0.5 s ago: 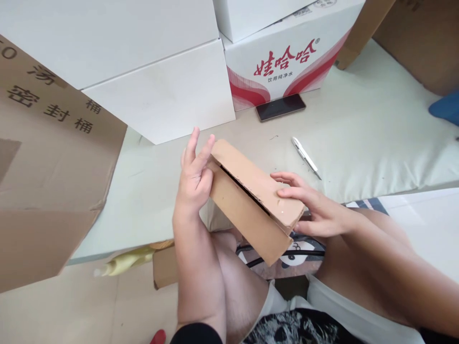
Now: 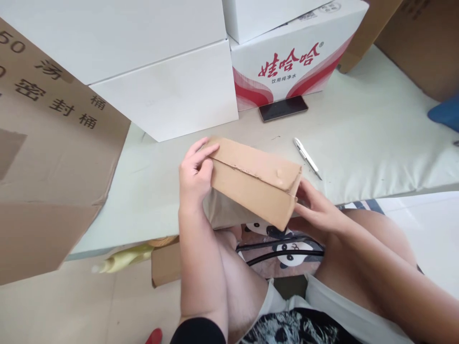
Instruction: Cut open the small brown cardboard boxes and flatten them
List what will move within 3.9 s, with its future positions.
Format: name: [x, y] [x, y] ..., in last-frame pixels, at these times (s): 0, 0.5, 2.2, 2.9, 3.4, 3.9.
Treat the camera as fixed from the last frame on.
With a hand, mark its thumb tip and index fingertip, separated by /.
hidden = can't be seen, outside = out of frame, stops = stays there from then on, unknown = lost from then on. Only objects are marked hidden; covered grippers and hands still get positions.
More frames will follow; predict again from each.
small brown cardboard box: [252, 182] [259, 162] [294, 164] [284, 159] [292, 163] [294, 162]
white utility knife: [307, 159] hidden hidden [328, 180] [386, 145] hidden
left hand: [208, 160]/[216, 147] [208, 152]/[233, 166] [292, 177]/[297, 160] [295, 179]/[285, 166] [283, 177]/[287, 156] [311, 213]/[315, 188]
right hand: [290, 204]/[283, 175] [296, 160]/[313, 109] unknown

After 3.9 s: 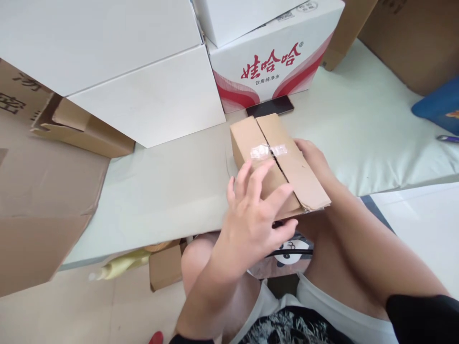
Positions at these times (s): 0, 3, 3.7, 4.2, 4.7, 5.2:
small brown cardboard box: [277, 166] [261, 196] [257, 172] [241, 168] [239, 170] [238, 160]
left hand: [291, 218]/[293, 194] [186, 162]/[199, 156] [228, 169]/[211, 154] [178, 167]/[187, 159] [168, 161]/[189, 155] [183, 158]/[195, 154]

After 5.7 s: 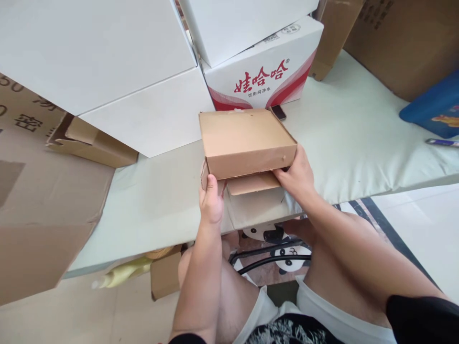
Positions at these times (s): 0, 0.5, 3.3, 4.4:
small brown cardboard box: [245, 149] [241, 152] [321, 38] [321, 38]
left hand: [209, 173]/[206, 156] [200, 168]/[188, 153] [161, 172]/[174, 167] [111, 198]/[115, 204]
right hand: [271, 167]/[286, 144] [284, 163]/[280, 141] [332, 69]/[344, 69] [95, 167]/[95, 167]

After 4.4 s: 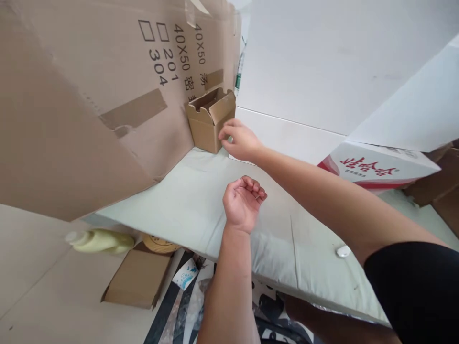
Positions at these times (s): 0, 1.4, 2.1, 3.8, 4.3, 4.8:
small brown cardboard box: [211, 120] [336, 252] [340, 235] [302, 205] [312, 204] [295, 167]
white utility knife: [344, 251] [344, 251] [344, 251] [344, 251] [344, 251] [337, 237]
left hand: [242, 180]/[249, 188] [355, 198]/[351, 186] [337, 206]/[329, 190] [286, 173]/[299, 180] [308, 200]/[302, 206] [317, 185]/[316, 183]
right hand: [226, 143]/[219, 141] outside [415, 313]/[405, 312] [402, 266]/[428, 229] [384, 233]/[348, 216] [354, 235]/[346, 233]

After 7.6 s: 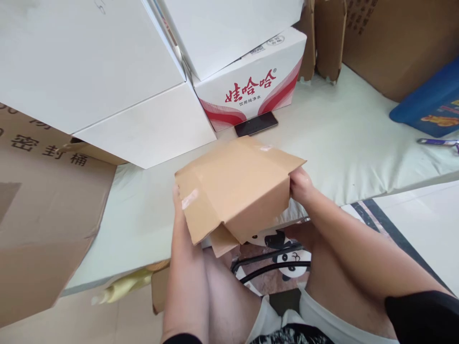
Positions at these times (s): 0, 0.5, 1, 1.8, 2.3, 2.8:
small brown cardboard box: [237, 193] [220, 187] [257, 220] [272, 234] [259, 205] [270, 218]
right hand: [276, 165]/[264, 163] [269, 164]/[278, 161] [285, 153]/[290, 159] [283, 148]/[290, 162] unknown

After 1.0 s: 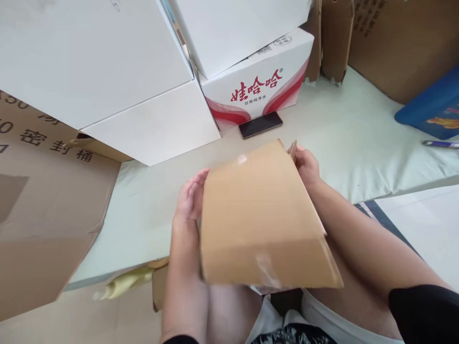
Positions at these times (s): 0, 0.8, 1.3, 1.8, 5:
small brown cardboard box: [262, 218] [277, 232] [264, 203] [276, 216] [336, 279]
left hand: [193, 178]/[207, 173] [218, 201]/[229, 188] [210, 182]/[207, 174] [221, 193]/[228, 183] [249, 214]/[258, 195]

